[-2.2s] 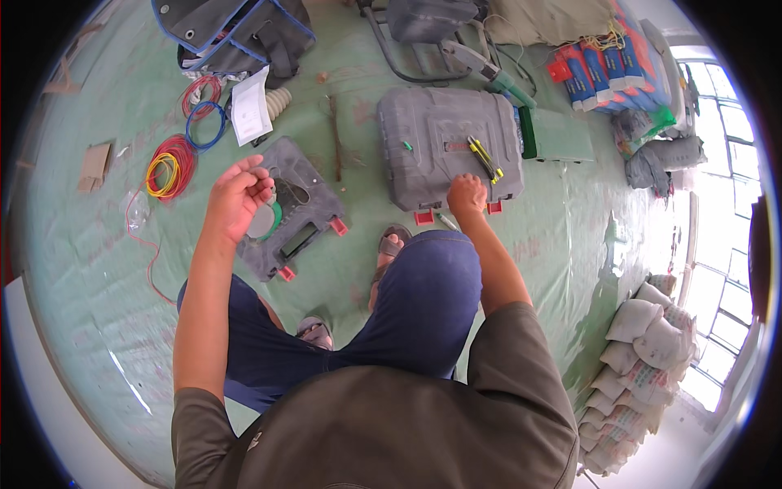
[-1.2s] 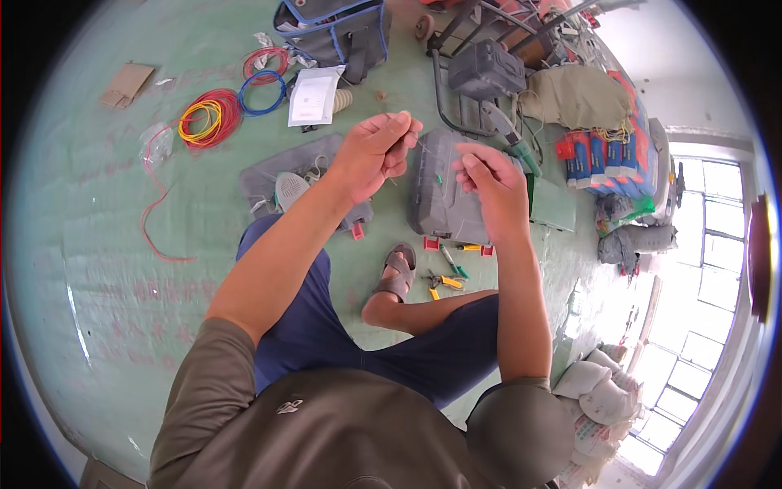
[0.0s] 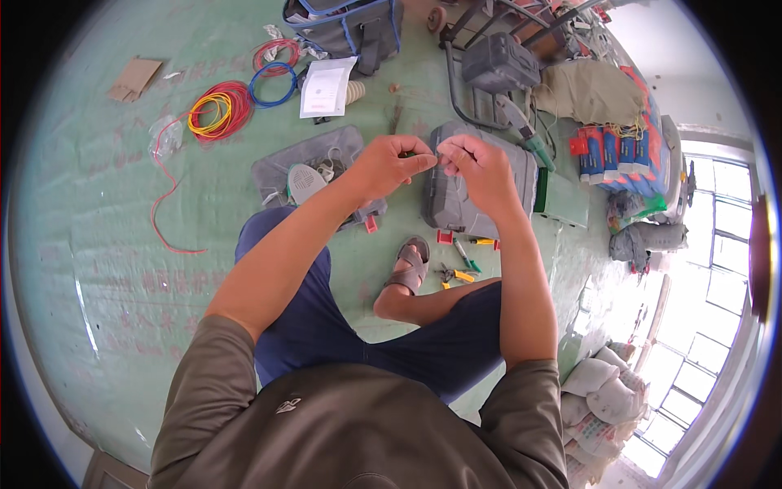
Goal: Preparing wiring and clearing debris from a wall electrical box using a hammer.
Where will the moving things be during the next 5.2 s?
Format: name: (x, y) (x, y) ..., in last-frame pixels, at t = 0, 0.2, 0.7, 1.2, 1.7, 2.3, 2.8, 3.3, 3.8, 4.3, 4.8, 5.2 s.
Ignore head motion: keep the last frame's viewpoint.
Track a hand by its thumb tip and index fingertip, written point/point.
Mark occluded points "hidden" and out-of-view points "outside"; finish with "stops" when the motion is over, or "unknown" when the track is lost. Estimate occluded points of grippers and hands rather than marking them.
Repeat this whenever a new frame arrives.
thin wire strand: (439, 159) (438, 158) (437, 153) (435, 150) (434, 154) (434, 158) (427, 166) (427, 163) (429, 156) (423, 154) (420, 151) (423, 144)
left hand: (432, 161)/(429, 167) (435, 160)/(432, 168) (433, 153)/(434, 161) (427, 158)/(425, 161) (428, 159)/(429, 155) (428, 165)/(424, 160) (421, 170)/(418, 171) (419, 168)/(421, 166) (419, 163)/(416, 159) (413, 159)/(410, 154) (412, 157)/(409, 152) (413, 150)/(409, 148)
right hand: (448, 149)/(442, 151) (449, 145)/(441, 146) (446, 144)/(439, 136) (447, 148)/(445, 138) (444, 153)/(444, 149) (439, 153)/(437, 149) (445, 172)/(434, 153) (438, 167)/(433, 150) (439, 161)/(441, 164) (448, 159)/(446, 147) (432, 158)/(439, 152) (439, 151)/(443, 143)

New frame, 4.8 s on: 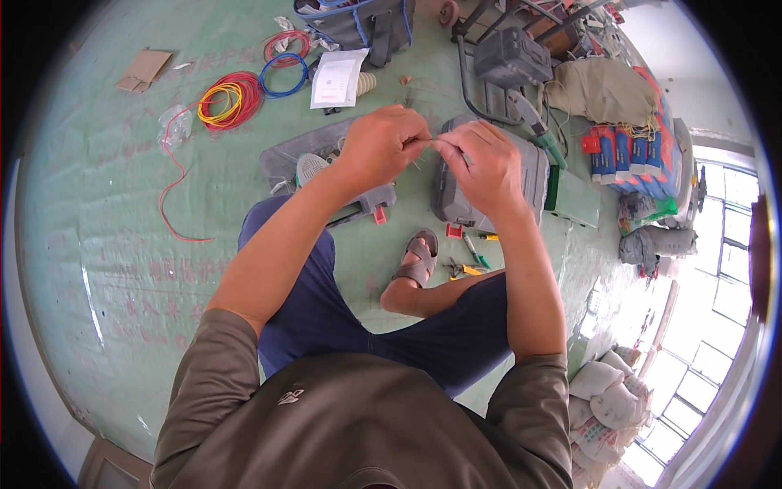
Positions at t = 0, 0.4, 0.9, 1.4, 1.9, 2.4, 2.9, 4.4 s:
thin wire strand: (429, 141) (432, 133) (433, 137) (433, 134) (433, 132) (433, 130) (433, 131) (416, 156)
right hand: (441, 148)/(448, 142) (448, 141)/(453, 133) (441, 138)/(441, 140) (443, 145)/(450, 134) (446, 143)/(452, 129) (443, 138)/(451, 140) (446, 133)/(445, 125) (567, 114)/(558, 112)

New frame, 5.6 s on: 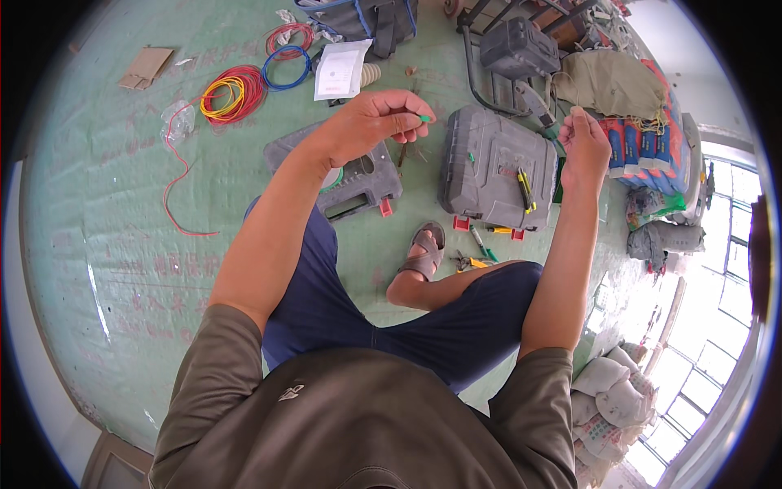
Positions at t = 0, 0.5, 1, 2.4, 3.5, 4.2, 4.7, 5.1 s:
green wall plug: (425, 119) (424, 116) (430, 135) (441, 162) (448, 128) (437, 114) (410, 94) (404, 87)
left hand: (416, 120)/(430, 121) (415, 117)/(428, 119) (426, 141)/(431, 134) (446, 150)/(447, 154) (440, 132)/(447, 121) (434, 120)/(444, 113) (407, 95)/(415, 91) (385, 75)/(392, 73)

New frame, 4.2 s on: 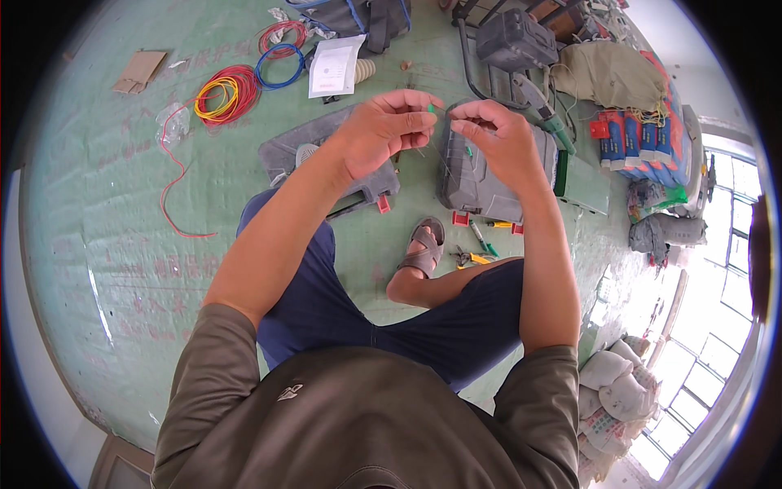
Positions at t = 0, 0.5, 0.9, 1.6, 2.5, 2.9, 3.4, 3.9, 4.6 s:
thin wire strand: (420, 144) hidden hidden (386, 99) (420, 116) hidden hidden hidden hidden
green wall plug: (431, 109) (402, 88) (396, 81) (386, 71) hidden hidden hidden hidden (402, 106)
left hand: (427, 115)/(439, 107) (399, 90)/(407, 86) (376, 70)/(383, 68) (381, 73)/(390, 69) (413, 109)/(416, 106) (396, 99)/(408, 97) (384, 83)/(393, 88) (344, 91)/(351, 96) (418, 112)/(417, 116)
right hand: (458, 124)/(458, 115) (478, 123)/(467, 117) (466, 166)/(457, 143) (466, 124)/(466, 98) (431, 129)/(428, 111) (409, 126)/(409, 101) (476, 95)/(478, 77) (476, 156)/(483, 156) (499, 153)/(498, 152)

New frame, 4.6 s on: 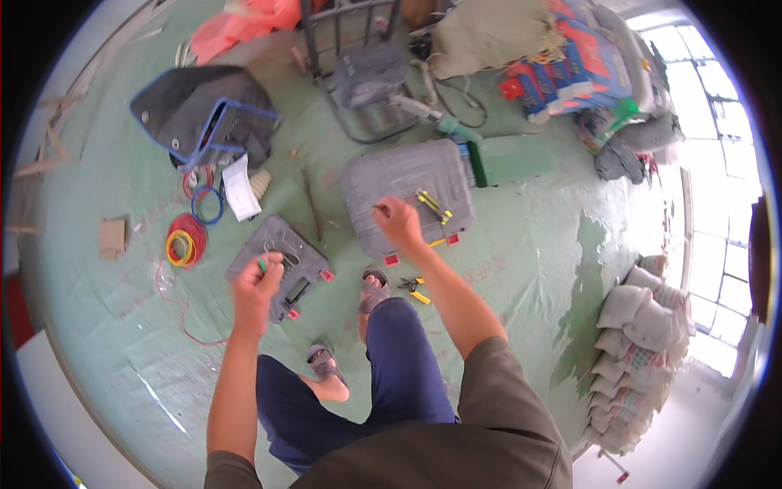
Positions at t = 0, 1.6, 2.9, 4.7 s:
green wall plug: (262, 265) hidden (500, 292) hidden
left hand: (271, 265)/(276, 259) outside (504, 307)/(483, 297) (668, 187)/(663, 182)
right hand: (376, 212)/(379, 208) outside (654, 395)/(649, 390) (685, 268)/(682, 269)

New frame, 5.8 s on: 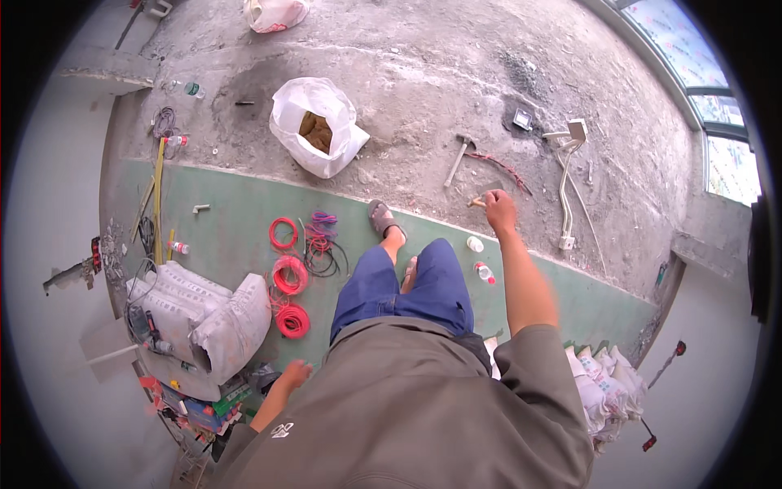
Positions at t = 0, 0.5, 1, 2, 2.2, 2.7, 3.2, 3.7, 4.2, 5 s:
claw hammer: (459, 158) (459, 158) (461, 163) (393, 7) (272, 60) (120, 169) (69, 218) (58, 220) (50, 232) (47, 250)
thin wire strand: hidden hidden hidden hidden hidden (145, 312) (85, 274) hidden hidden hidden
green wall plug: hidden hidden hidden hidden hidden (127, 298) (75, 242) (61, 239) (54, 247) hidden
green wall plug: hidden hidden hidden hidden hidden (123, 285) (74, 234) (60, 230) (53, 241) hidden
left hand: (306, 362)/(304, 370) (312, 365)/(313, 372) (350, 379)/(353, 386) (385, 338)/(387, 345) (344, 347)/(352, 352) (126, 292)/(130, 289) (75, 238)/(74, 239) (59, 234)/(61, 233) (52, 244)/(55, 243) (52, 255)/(53, 256)
right hand: (486, 193)/(488, 196) (462, 198)/(467, 201) (457, 174)/(463, 184) (368, 7)/(364, 6) (238, 71)/(235, 69) (107, 191)/(113, 193) (74, 230)/(74, 231) (57, 231)/(62, 229) (52, 241)/(53, 241) (52, 252)/(52, 253)

